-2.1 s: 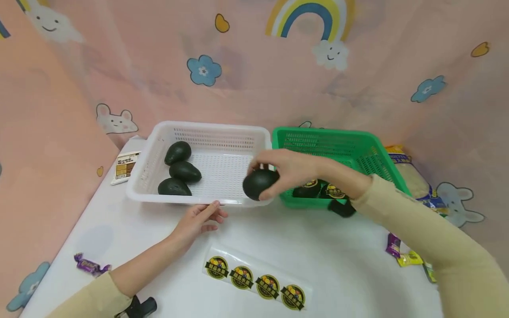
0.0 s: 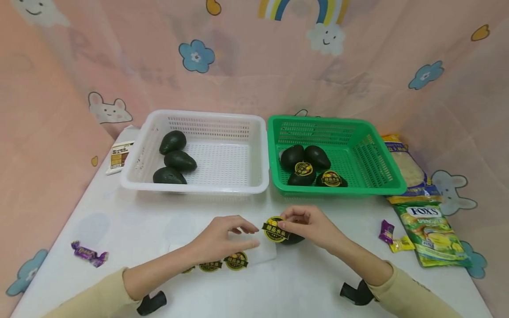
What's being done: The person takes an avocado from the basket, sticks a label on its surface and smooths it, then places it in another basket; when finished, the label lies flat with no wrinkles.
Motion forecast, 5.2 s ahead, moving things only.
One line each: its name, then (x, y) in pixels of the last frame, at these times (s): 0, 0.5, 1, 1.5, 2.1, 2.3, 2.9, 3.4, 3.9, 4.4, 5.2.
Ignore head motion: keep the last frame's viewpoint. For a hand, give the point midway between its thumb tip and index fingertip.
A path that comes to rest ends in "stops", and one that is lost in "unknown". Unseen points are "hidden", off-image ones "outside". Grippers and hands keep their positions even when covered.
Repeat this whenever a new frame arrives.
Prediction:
dark green avocado: (291, 233) (290, 231) (291, 229) (288, 219) (295, 179) stops
dark green avocado: (180, 161) (180, 161) (180, 161) (180, 161) (180, 161) (180, 161) (179, 163) (207, 159) (293, 219) (292, 225) (294, 235)
round black and yellow sticker: (275, 230) (292, 230) (288, 229) (281, 217) (289, 175) stops
round black and yellow sticker: (236, 261) (236, 261) (236, 261) (236, 261) (236, 261) (236, 261) (236, 261) (236, 261) (236, 261) (236, 261) (260, 223)
round black and yellow sticker: (210, 265) (210, 265) (210, 265) (210, 265) (210, 265) (210, 265) (210, 265) (210, 265) (210, 265) (210, 265) (210, 248)
round black and yellow sticker: (188, 269) (188, 269) (188, 269) (188, 269) (188, 269) (188, 269) (188, 269) (188, 269) (188, 269) (185, 264) (184, 259)
white sticker backing strip: (224, 258) (224, 258) (224, 258) (224, 258) (224, 258) (224, 258) (224, 258) (224, 258) (224, 258) (225, 255) (223, 245)
left hand: (260, 241) (285, 233) (281, 230) (289, 218) (289, 183) (258, 217) (220, 198) (221, 199) (221, 197) (231, 248) (228, 245)
right hand: (280, 225) (296, 223) (294, 228) (294, 203) (289, 199) (271, 208) (183, 156) (210, 162) (292, 220) (285, 223) (267, 219)

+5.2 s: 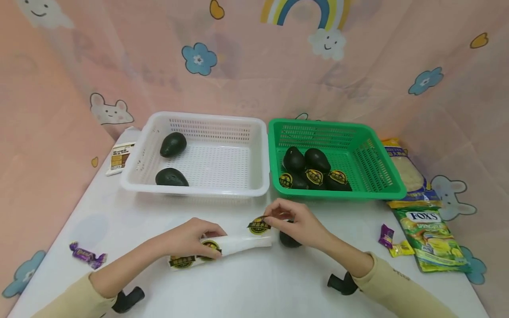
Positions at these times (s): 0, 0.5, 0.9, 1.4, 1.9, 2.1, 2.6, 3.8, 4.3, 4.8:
dark green avocado: (290, 236) (290, 236) (297, 236) (298, 237) (295, 197) (291, 162) stops
dark green avocado: (171, 178) (171, 178) (171, 178) (171, 178) (171, 178) (171, 178) (171, 178) (183, 171) (291, 228) (291, 225)
round black and yellow sticker: (259, 225) (278, 227) (298, 232) (295, 237) (292, 194) (298, 160) hidden hidden hidden hidden
left hand: (227, 248) (271, 233) (293, 241) (289, 238) (294, 202) (293, 164) (254, 218) (209, 201) (211, 200) (212, 210)
right hand: (266, 222) (284, 215) (305, 221) (299, 229) (301, 199) (297, 198) (270, 215) (185, 171) (291, 227) (292, 226)

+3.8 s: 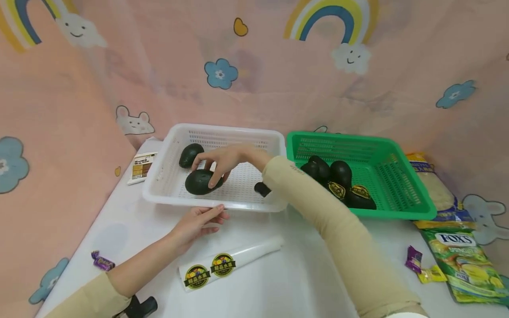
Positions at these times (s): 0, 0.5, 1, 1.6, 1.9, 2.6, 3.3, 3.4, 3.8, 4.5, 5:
dark green avocado: (203, 182) (313, 245) (312, 242) (316, 240) (316, 240) (313, 238) (301, 236) (301, 237) (324, 178) (356, 185) (379, 190)
round black and yellow sticker: (223, 264) (223, 264) (223, 264) (240, 255) (238, 247) (310, 239) (294, 238) (293, 235) (327, 177) hidden hidden
round black and yellow sticker: (196, 276) (196, 276) (196, 276) (210, 270) (202, 268) (203, 271) stops
white sticker backing strip: (231, 261) (231, 261) (231, 261) (240, 257) (236, 266) (242, 268) stops
left hand: (227, 213) (228, 212) (229, 222) (233, 262) (224, 267) (302, 242) (306, 242) (307, 238) (328, 175) (232, 210) (230, 211)
right hand: (204, 182) (311, 244) (311, 242) (253, 255) (252, 248) (318, 236) (309, 226) (313, 218) (312, 213) (229, 175) (184, 165)

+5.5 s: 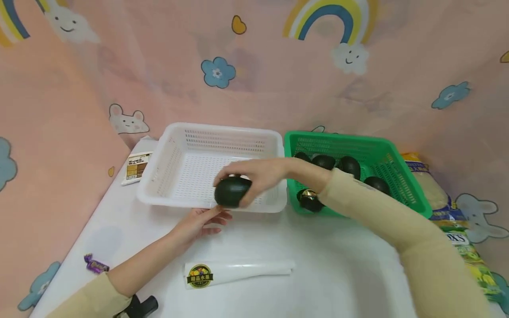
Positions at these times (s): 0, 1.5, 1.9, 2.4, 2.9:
dark green avocado: (233, 192) (326, 243) (326, 243) (320, 241) (320, 239)
round black and yellow sticker: (200, 276) (224, 262) (264, 241) (313, 238) (312, 235)
white sticker backing strip: (239, 270) (257, 278) (276, 296) stops
left hand: (228, 212) (221, 268) (217, 263) (307, 242) (304, 238)
right hand: (228, 199) (238, 261) (277, 241) (325, 239) (325, 232)

